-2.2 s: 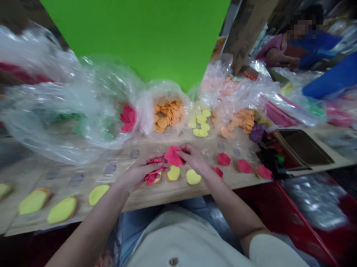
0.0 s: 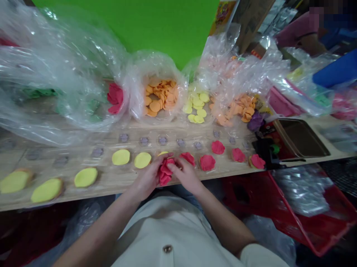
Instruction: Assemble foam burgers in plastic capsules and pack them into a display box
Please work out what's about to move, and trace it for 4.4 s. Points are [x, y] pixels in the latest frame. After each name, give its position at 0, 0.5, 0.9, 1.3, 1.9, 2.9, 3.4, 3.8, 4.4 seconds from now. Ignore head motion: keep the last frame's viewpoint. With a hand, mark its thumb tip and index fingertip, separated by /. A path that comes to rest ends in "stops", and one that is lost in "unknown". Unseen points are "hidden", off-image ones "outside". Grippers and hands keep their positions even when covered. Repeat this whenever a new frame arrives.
bunch of red foam slices: [165, 172] [149, 177] [147, 170] hidden hidden hidden hidden hidden hidden
red foam slice: hidden [164, 165] [164, 159] [164, 157] [161, 160] stops
left hand: [164, 156]/[171, 156] [158, 163]/[155, 156] [155, 163]/[155, 156] [150, 173]/[162, 160] [149, 172]/[152, 164] [131, 165]/[129, 157] [138, 182]/[141, 168] [97, 131]/[102, 125] [82, 107]/[100, 112]
right hand: [172, 166]/[171, 162] [168, 160]/[168, 158] [164, 155]/[165, 155] [170, 163]/[167, 154] [162, 168]/[163, 154] [144, 157]/[142, 154] [144, 177]/[140, 167] [150, 164]/[140, 161] [121, 130]/[118, 120]

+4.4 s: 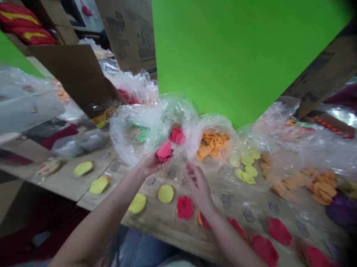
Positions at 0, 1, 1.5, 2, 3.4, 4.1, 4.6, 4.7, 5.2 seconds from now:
red foam slice: [165, 151] [167, 191] [168, 191] [166, 195] stops
red foam slice: hidden [148, 211] [142, 206] [138, 201] [141, 202] stops
bunch of red foam slices: hidden hidden hidden hidden [177, 133] [169, 129] [154, 171] [145, 181] [93, 214]
left hand: [166, 147]/[173, 152] [148, 213]/[157, 191] [151, 214]/[166, 196] [130, 205]/[132, 190] [177, 134]/[178, 130] [171, 128]/[171, 127] [145, 163]/[158, 168] [138, 173]/[150, 177] [90, 204]/[101, 202]
right hand: [188, 175]/[187, 165] [168, 189]/[167, 184] [179, 205]/[172, 194] [139, 198]/[140, 190] [185, 196]/[175, 187] [189, 203]/[180, 195] [156, 164]/[158, 163] [148, 172]/[149, 174] [97, 237]/[82, 236]

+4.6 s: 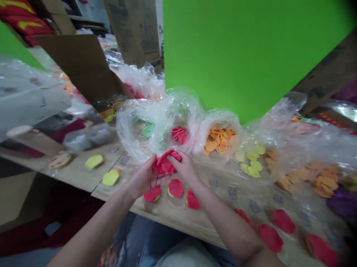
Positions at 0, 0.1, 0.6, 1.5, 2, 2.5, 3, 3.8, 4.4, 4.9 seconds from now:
bunch of red foam slices: [166, 163] [159, 173] [109, 204] [104, 228] [86, 218] [81, 201] [67, 201] [65, 217] [76, 203] [96, 196]
red foam slice: hidden hidden [108, 225] [121, 195] stops
red foam slice: hidden hidden hidden hidden hidden hidden [90, 188] [103, 177] [103, 181] [110, 177]
left hand: [158, 156]/[169, 161] [152, 166]/[163, 169] [106, 195]/[116, 193] [109, 228]/[114, 207] [80, 214]/[92, 207] [70, 197]/[79, 196] [65, 196]/[73, 195] [64, 205]/[73, 203] [85, 195]/[84, 183] [102, 196]/[100, 178]
right hand: [168, 157]/[169, 156] [161, 165]/[161, 167] [120, 224]/[107, 222] [124, 211]/[121, 202] [115, 207]/[115, 191] [94, 187]/[95, 184] [88, 184]/[89, 183] [99, 171]/[103, 167] [103, 175]/[103, 173] [113, 175]/[116, 172]

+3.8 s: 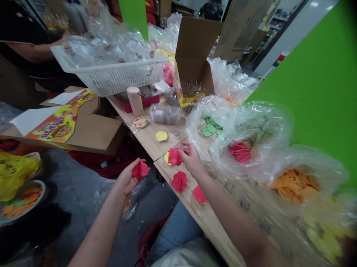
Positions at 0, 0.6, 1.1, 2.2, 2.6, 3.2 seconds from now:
bunch of red foam slices: [140, 170] [152, 164] [162, 167] [157, 162] hidden hidden
red foam slice: [175, 156] [167, 156] [173, 156] stops
red foam slice: hidden hidden hidden hidden [159, 146] [161, 133]
left hand: [142, 160]/[146, 161] [161, 163]/[158, 151] [167, 170]/[168, 153] [164, 166]/[168, 151] [159, 142]/[162, 142] [157, 137]/[159, 130]
right hand: [178, 150]/[179, 147] [171, 152]/[171, 150] [179, 157]/[179, 155] [180, 158]/[180, 150] [162, 142]/[162, 144] [166, 132]/[164, 131]

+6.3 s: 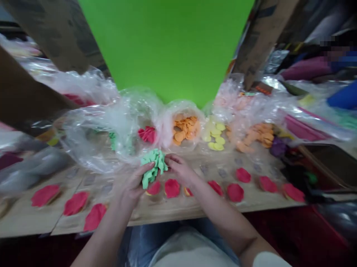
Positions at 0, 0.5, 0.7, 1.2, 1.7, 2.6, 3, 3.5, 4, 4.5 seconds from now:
bunch of green foam lettuce: [153, 166] [226, 178] [254, 183] [285, 196] [285, 197] [284, 191] [277, 189] [265, 188] [259, 187] [258, 195]
green foam lettuce leaf: hidden hidden [264, 189] [290, 188] [290, 187] [291, 185] stops
green foam lettuce leaf: hidden hidden hidden hidden hidden hidden hidden [280, 185] [268, 178] [271, 180]
right hand: [165, 159]/[163, 158] [249, 180]/[248, 175] [280, 188]/[277, 183] [303, 190]/[303, 185] [302, 197]/[306, 192] [312, 201]/[309, 188] [295, 194]/[282, 191] [287, 190]/[284, 191] [283, 179]/[284, 174] [285, 196]/[281, 184]

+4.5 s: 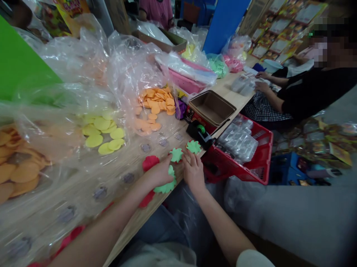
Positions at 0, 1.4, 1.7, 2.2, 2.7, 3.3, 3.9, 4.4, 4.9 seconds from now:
bunch of green foam lettuce: [167, 182] hidden [138, 191] [128, 188] [129, 201] [117, 251] [131, 225] [134, 224] [133, 231]
right hand: [188, 163]/[183, 154] [161, 166]/[157, 156] [160, 173]/[155, 162] [156, 180]/[151, 170] [146, 185]/[149, 178] [145, 194]/[141, 187] [151, 216]/[148, 201] [147, 194]/[145, 184] [150, 197]/[147, 188]

